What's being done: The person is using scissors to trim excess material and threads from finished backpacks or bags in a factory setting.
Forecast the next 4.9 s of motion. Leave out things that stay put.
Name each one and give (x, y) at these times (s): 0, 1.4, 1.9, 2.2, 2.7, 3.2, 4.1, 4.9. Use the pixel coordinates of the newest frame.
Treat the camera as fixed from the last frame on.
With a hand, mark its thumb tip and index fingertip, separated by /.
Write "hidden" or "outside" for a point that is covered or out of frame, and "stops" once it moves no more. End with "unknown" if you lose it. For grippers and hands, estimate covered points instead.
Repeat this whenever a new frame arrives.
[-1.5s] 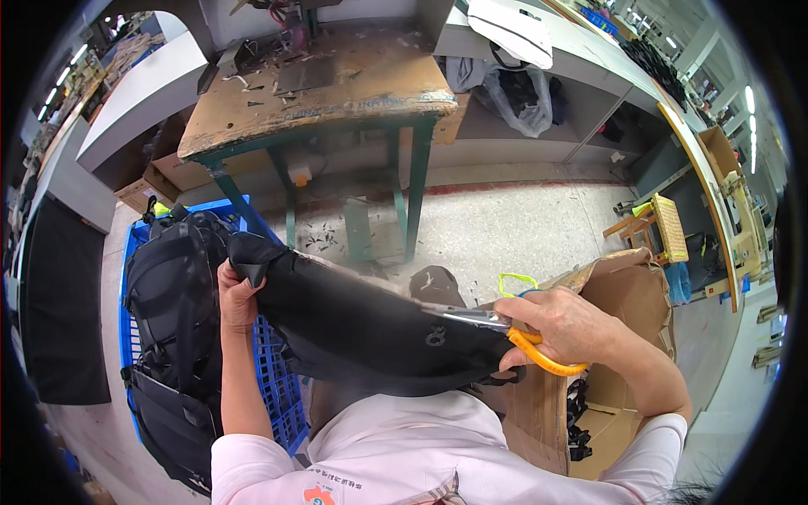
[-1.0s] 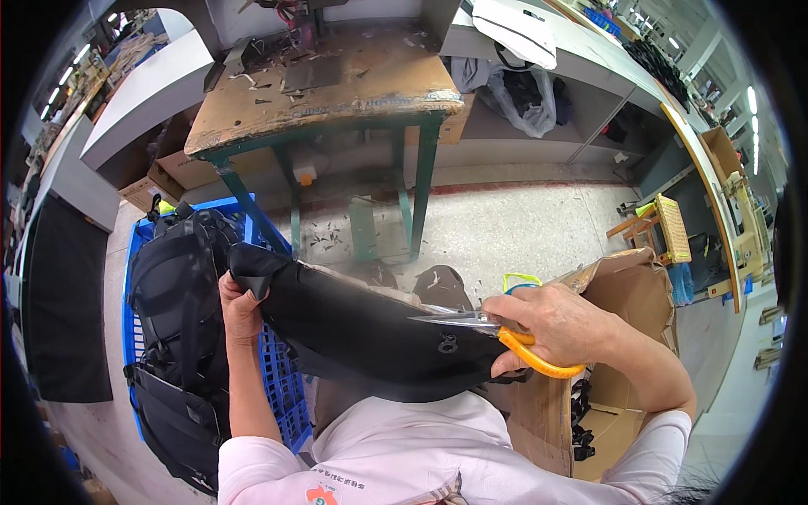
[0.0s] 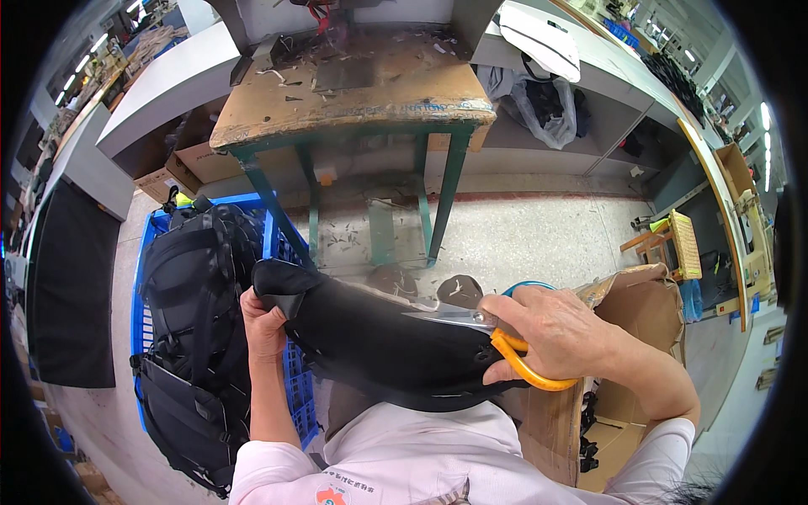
scissors with orange and blue handles: (490, 330) (464, 329) (446, 326) (436, 321) (432, 319) (431, 302) (467, 198) (378, 99)
black backpack panel with beige lining: (385, 345) (377, 344) (373, 345) (375, 346) (375, 345) (379, 339) (309, 246) (233, 132)
left hand: (292, 308)/(282, 284) (298, 317)/(285, 296) (299, 320)/(290, 300) (301, 323)/(291, 299) (304, 322)/(294, 296) (301, 317)/(293, 292) (199, 236)/(197, 225) (153, 96)/(156, 93)
right hand: (484, 381)/(496, 319) (455, 381)/(466, 327) (435, 374)/(451, 323) (427, 372)/(440, 316) (423, 368)/(434, 311) (421, 343)/(426, 293) (436, 225)/(446, 183) (345, 106)/(364, 95)

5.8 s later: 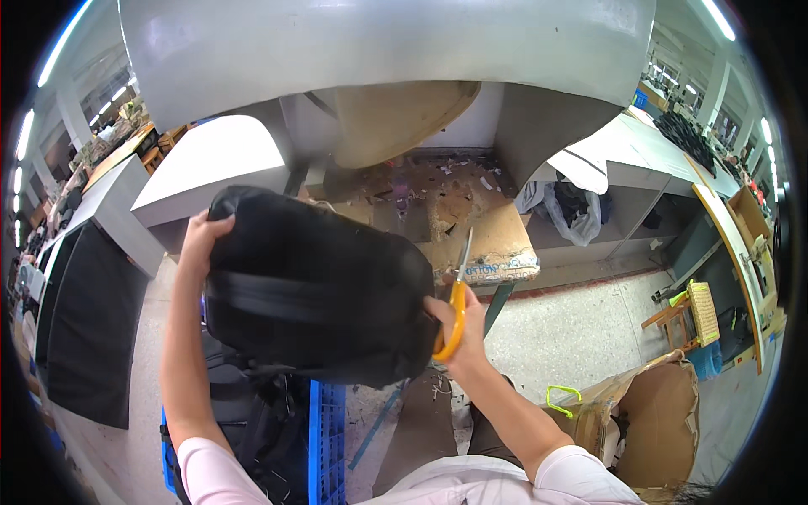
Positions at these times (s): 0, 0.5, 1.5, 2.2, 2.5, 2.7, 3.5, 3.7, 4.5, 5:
scissors with orange and blue handles: (460, 288) (380, 365) (462, 355) (470, 367) (478, 376) (518, 376) (531, 388) (524, 390) (520, 390) (526, 368)
black backpack panel with beige lining: (318, 290) (419, 430) (364, 380) (385, 381) (443, 412) (452, 408) (460, 414) stops
left hand: (234, 221)/(235, 213) (352, 415)/(358, 367) (284, 382)/(282, 365) (233, 392)/(216, 351) (354, 370)/(338, 301) (375, 347)/(374, 320) (380, 365)/(381, 329) (374, 370)/(375, 332) (374, 376)/(377, 338) (396, 372)/(410, 333)
right hand: (426, 300)/(440, 278) (390, 413)/(353, 358) (444, 402)/(455, 328) (451, 396)/(446, 350) (469, 410)/(457, 359) (504, 404)/(501, 363) (526, 436)/(518, 370) (519, 436)/(511, 375) (506, 428)/(507, 378) (506, 412)/(516, 349)

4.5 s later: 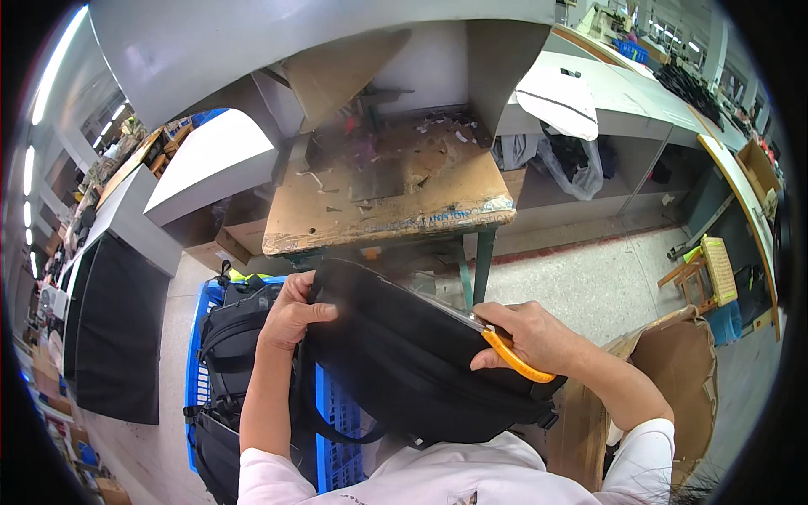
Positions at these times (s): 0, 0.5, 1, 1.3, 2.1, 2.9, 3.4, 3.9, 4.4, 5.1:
scissors with orange and blue handles: (486, 331) (488, 305) (475, 284) (475, 283) (452, 253) (433, 247) (402, 237) (396, 226) (425, 265) (390, 417)
black backpack panel with beige lining: (417, 360) (418, 357) (418, 354) (416, 352) (393, 341) (384, 320) (326, 266) (325, 258) (334, 300) (254, 394)
left hand: (339, 317)/(343, 282) (355, 310)/(370, 274) (378, 311)/(383, 273) (380, 306)/(383, 272) (374, 303)/(373, 277) (353, 287)/(358, 257) (318, 205)/(322, 187) (327, 186)/(334, 166) (316, 268)/(320, 235) (195, 333)/(195, 305)
right hand: (469, 371)/(475, 319) (467, 353)/(479, 287) (460, 328)/(475, 269) (458, 319)/(477, 271) (444, 287)/(454, 246) (427, 278)/(431, 240) (371, 256)/(383, 239) (365, 232)/(382, 228) (397, 287)/(407, 255) (385, 464)/(366, 385)

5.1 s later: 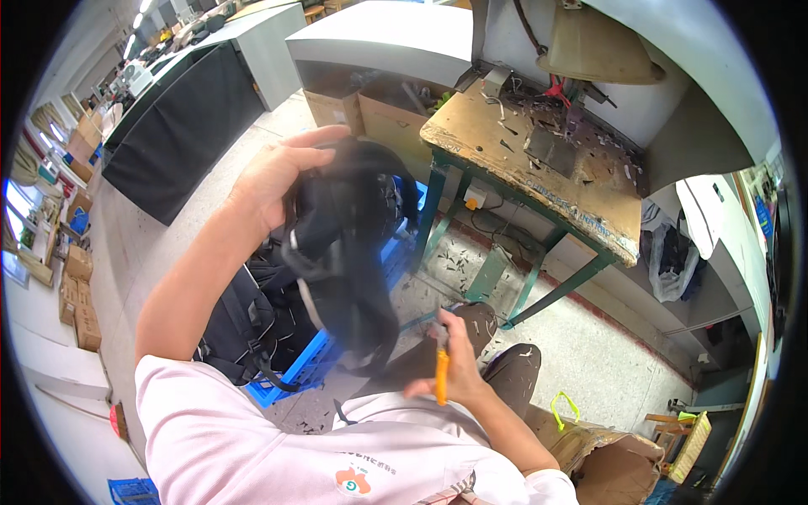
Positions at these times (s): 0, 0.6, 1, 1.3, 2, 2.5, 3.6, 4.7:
scissors with orange and blue handles: (442, 353) (530, 280) (577, 248) (580, 227) (580, 214) (574, 183) (577, 222) (630, 242)
black backpack panel with beige lining: (343, 252) (461, 205) (487, 219) (493, 213) (494, 205) (486, 187) (493, 214) (350, 233)
left hand: (332, 155)/(344, 131) (350, 96)/(365, 103) (406, 107)/(390, 129) (416, 105)/(399, 124) (424, 101)/(406, 116) (414, 81)/(397, 91) (417, 112)/(398, 120) (265, 228)/(271, 211)
right hand: (402, 394)/(442, 312) (495, 287)/(514, 259) (554, 262)/(558, 246) (562, 239)/(560, 230) (564, 222)/(561, 217) (559, 190)/(554, 187) (562, 235)/(556, 223) (598, 234)/(603, 200)

